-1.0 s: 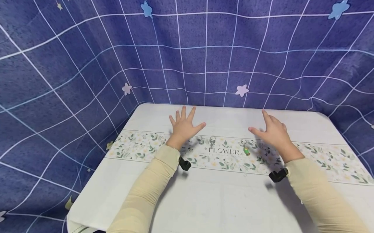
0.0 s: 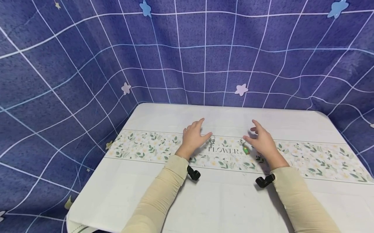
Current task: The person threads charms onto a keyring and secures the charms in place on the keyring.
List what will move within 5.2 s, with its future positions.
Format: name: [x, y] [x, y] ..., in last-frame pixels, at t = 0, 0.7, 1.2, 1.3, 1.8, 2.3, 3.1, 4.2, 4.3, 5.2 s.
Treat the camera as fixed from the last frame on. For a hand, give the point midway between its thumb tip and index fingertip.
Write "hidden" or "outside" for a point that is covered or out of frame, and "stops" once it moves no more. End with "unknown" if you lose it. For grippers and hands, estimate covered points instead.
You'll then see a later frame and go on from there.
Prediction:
small silver key on a ring: [212, 142] [212, 142] [212, 142] [212, 142] [211, 143] [211, 143] [212, 143] [210, 140] [210, 139] [214, 132]
green charm keychain: [245, 150] [245, 150] [245, 150] [245, 150] [246, 150] [246, 150] [246, 149] [246, 147] [246, 147] [243, 138]
left hand: [204, 125] [208, 131] [210, 133] [210, 134] [209, 134] [208, 134] [207, 132] [207, 131] [207, 130] [208, 126]
right hand: [245, 128] [240, 132] [240, 134] [239, 134] [239, 138] [240, 138] [242, 135] [242, 131] [242, 130] [244, 126]

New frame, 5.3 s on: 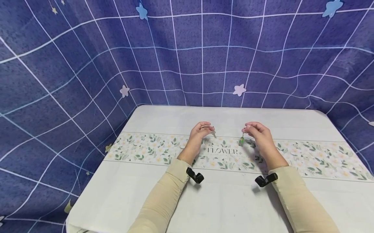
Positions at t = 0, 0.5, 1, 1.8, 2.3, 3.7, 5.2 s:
small silver key on a ring: [214, 133] [215, 129] [217, 127] [221, 127] [221, 128] [224, 132] [223, 133]
green charm keychain: [241, 139] [239, 135] [237, 130] [234, 128] [234, 128] [229, 129] [227, 130]
left hand: [207, 127] [209, 124] [211, 121] [216, 119] [216, 120] [219, 122] [219, 122]
right hand: [242, 125] [240, 122] [238, 119] [232, 117] [232, 117] [229, 118] [226, 120]

